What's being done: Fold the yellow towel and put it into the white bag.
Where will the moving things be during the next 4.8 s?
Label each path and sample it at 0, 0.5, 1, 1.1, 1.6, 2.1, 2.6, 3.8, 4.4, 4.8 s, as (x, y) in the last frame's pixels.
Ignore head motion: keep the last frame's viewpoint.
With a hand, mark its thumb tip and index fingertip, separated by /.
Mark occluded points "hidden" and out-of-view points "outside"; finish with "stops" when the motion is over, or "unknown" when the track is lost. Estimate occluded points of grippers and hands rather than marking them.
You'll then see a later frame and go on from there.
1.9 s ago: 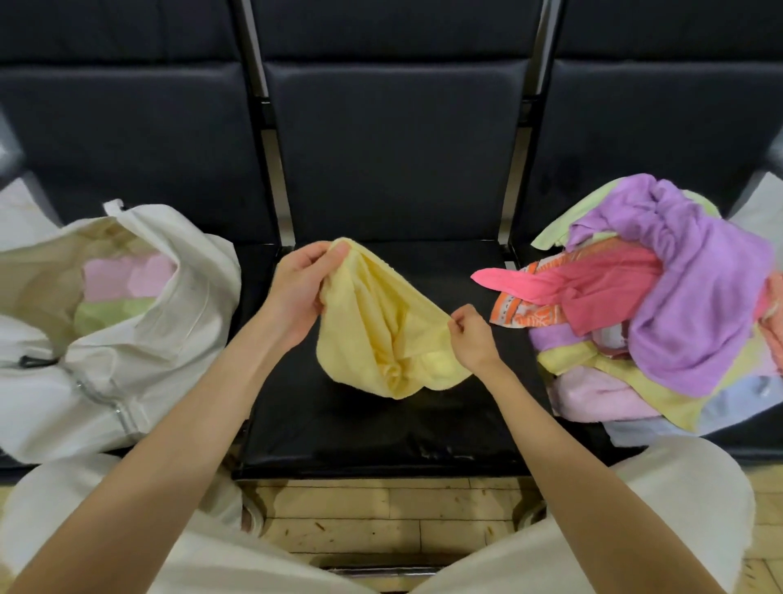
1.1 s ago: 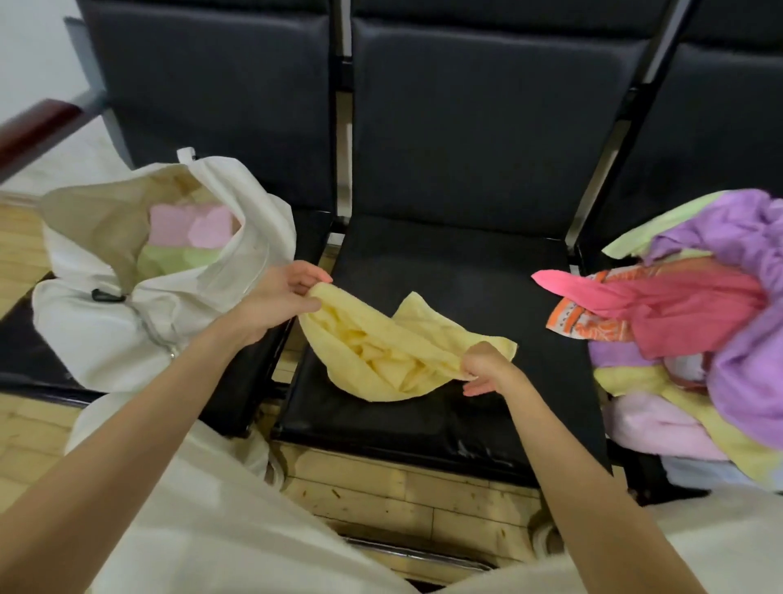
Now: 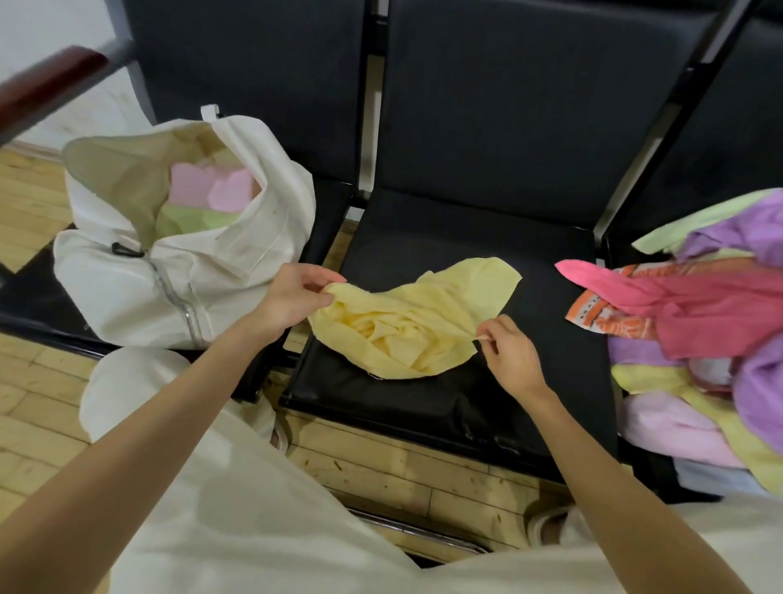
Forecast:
yellow towel: (410, 322) (408, 322) (405, 323) (404, 323) (412, 288) (432, 208) (452, 232) (446, 301) (444, 321) (442, 311)
left hand: (329, 300)/(344, 281) (325, 275)/(320, 265) (295, 325)/(300, 314) (285, 329)/(292, 320) (273, 209)/(280, 198) (243, 57)/(245, 44) (280, 39)/(291, 30) (324, 335)/(327, 337) (430, 409)/(442, 386) (515, 406)/(525, 392)
right hand: (485, 339)/(481, 338) (487, 354)/(473, 352) (472, 346)/(472, 350) (469, 347)/(469, 346) (526, 255)/(529, 262) (630, 139)/(617, 143) (713, 135)/(690, 122) (539, 377)/(535, 373) (571, 382)/(534, 405) (593, 369)/(551, 396)

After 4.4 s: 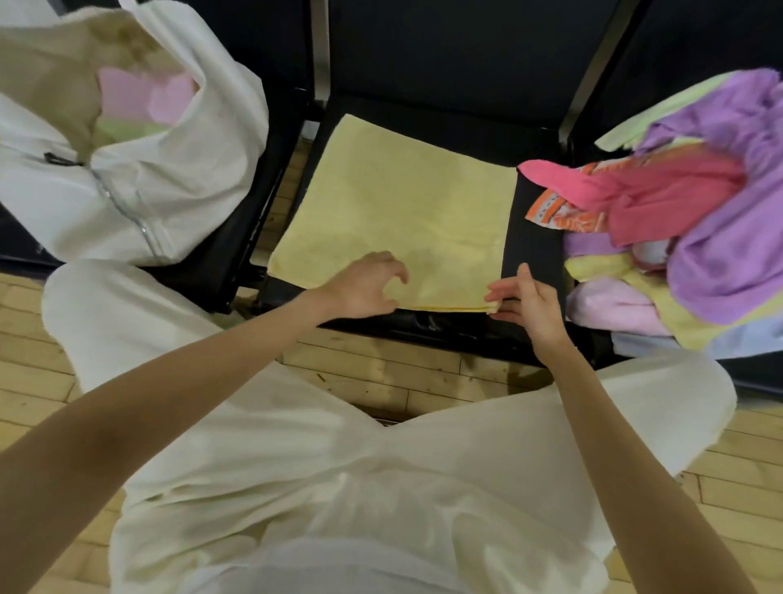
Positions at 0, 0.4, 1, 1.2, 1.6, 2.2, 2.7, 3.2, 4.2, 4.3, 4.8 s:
yellow towel: (404, 218) (402, 209) (396, 207) (399, 206) (373, 202) (350, 223) (359, 211) (367, 209) (388, 230) stops
left hand: (394, 303)/(405, 282) (472, 295)/(482, 282) (462, 258)/(460, 261) (462, 257)/(461, 258) (389, 259)/(376, 255) (290, 270)/(280, 272) (300, 284)/(309, 284) (340, 298)/(327, 279) (350, 222)/(340, 224) (352, 223)/(340, 221) (349, 270)/(357, 250)
right hand: (522, 266)/(489, 291) (542, 253)/(504, 282) (501, 192)/(511, 201) (511, 182)/(511, 187) (442, 136)/(447, 136) (339, 143)/(346, 143) (394, 286)/(374, 276) (386, 288)/(384, 288) (432, 239)/(442, 243) (434, 240)/(443, 244) (419, 281)/(414, 266)

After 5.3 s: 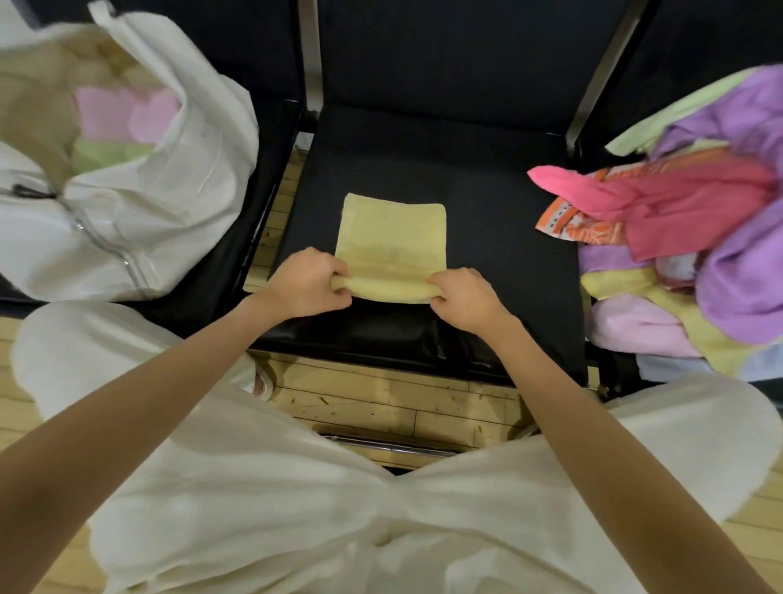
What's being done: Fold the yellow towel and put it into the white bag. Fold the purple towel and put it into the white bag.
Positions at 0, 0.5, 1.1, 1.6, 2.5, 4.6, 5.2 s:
yellow towel: (391, 249) (402, 255) (398, 255) (320, 207) (55, 96) hidden hidden
left hand: (346, 294)/(343, 293) (358, 222)/(347, 198) (367, 251)/(341, 235) (293, 191)/(273, 177) (7, 71)/outside (30, 172)/(36, 173) (227, 95)/(227, 81)
right hand: (438, 293)/(444, 300) (450, 243)/(448, 245) (434, 253)/(454, 258) (360, 198)/(379, 190) (98, 91)/(97, 65) (111, 151)/(126, 167) (386, 129)/(384, 103)

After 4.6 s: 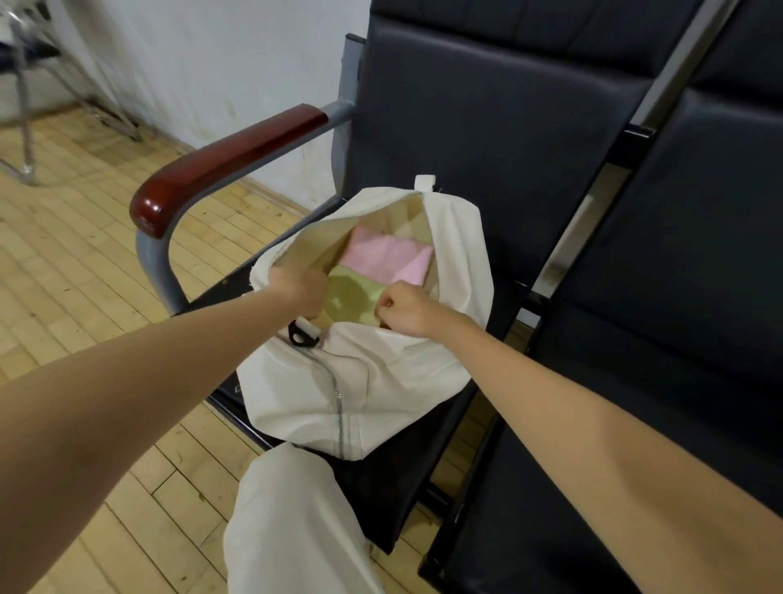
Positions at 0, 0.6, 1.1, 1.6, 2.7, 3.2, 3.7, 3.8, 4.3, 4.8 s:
purple towel: outside outside outside outside outside outside (755, 588) (756, 586) outside outside
left hand: (309, 299)/(309, 298) (542, 321)/(540, 303) outside outside outside (639, 495)/(633, 477) (639, 583)/(654, 586) (646, 585)/(647, 577) (745, 592)/(674, 587) (541, 558)/(499, 557)
right hand: (388, 312)/(387, 325) (715, 415)/(708, 377) outside outside outside outside outside outside outside outside

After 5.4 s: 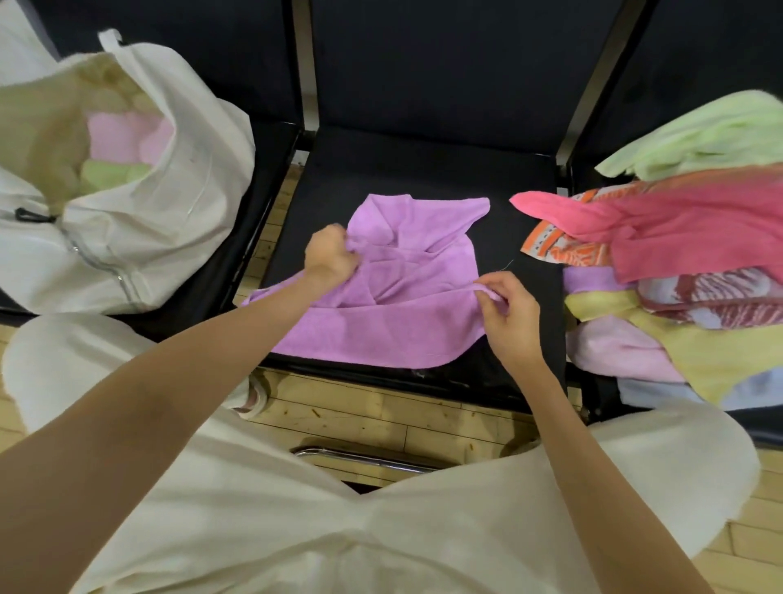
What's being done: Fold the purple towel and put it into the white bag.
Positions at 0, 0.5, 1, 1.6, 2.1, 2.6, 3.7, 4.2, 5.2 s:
purple towel: (391, 284) (393, 285) (399, 284) (377, 282) (367, 289) (369, 297) (390, 253) (413, 160) (449, 10)
left hand: (349, 255)/(346, 254) (372, 239)/(376, 236) (390, 236)/(376, 240) (383, 200)/(387, 209) (391, 223)/(399, 229) (287, 296)/(284, 284) (243, 242)/(243, 234) outside outside
right hand: (482, 292)/(476, 284) (470, 300)/(468, 288) (472, 295)/(465, 285) (444, 269)/(437, 260) (406, 232)/(403, 210) (440, 228)/(434, 232) (563, 180)/(548, 192) (699, 61)/(681, 63) outside

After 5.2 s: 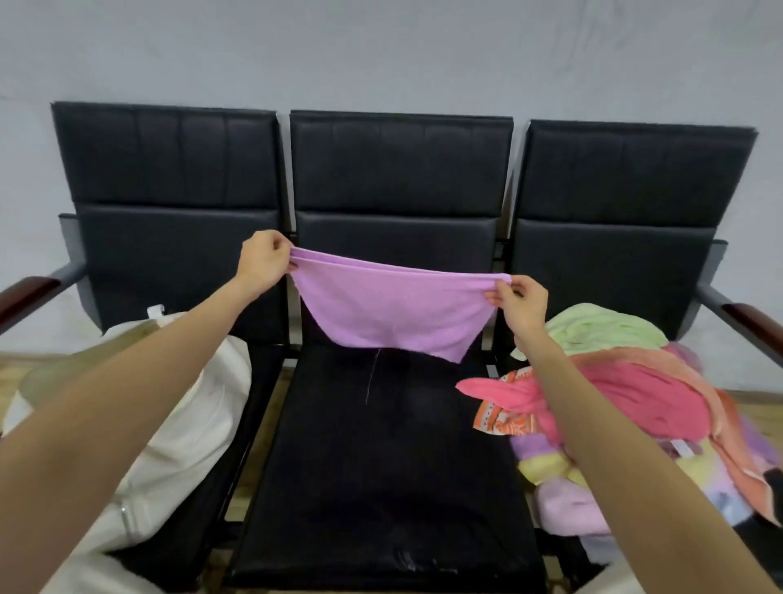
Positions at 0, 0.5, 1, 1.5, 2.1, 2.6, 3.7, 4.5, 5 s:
purple towel: (394, 306) (379, 412) (372, 444) (366, 442) (362, 439) (362, 445) (348, 452) (348, 449) (355, 450)
left hand: (279, 247)/(293, 253) (279, 443)/(288, 451) (257, 517)/(253, 513) (443, 532)/(440, 514) (427, 492)/(419, 498) (433, 527)/(424, 524) (309, 509)/(301, 510) (297, 536)/(309, 523) (321, 544)/(314, 521)
right hand: (501, 285)/(497, 285) (463, 448)/(462, 445) (458, 518)/(456, 516) (464, 520)/(458, 511) (464, 415)/(464, 415) (456, 398)/(470, 393) (351, 364)/(354, 367) (380, 515)/(365, 508) (389, 545)/(387, 544)

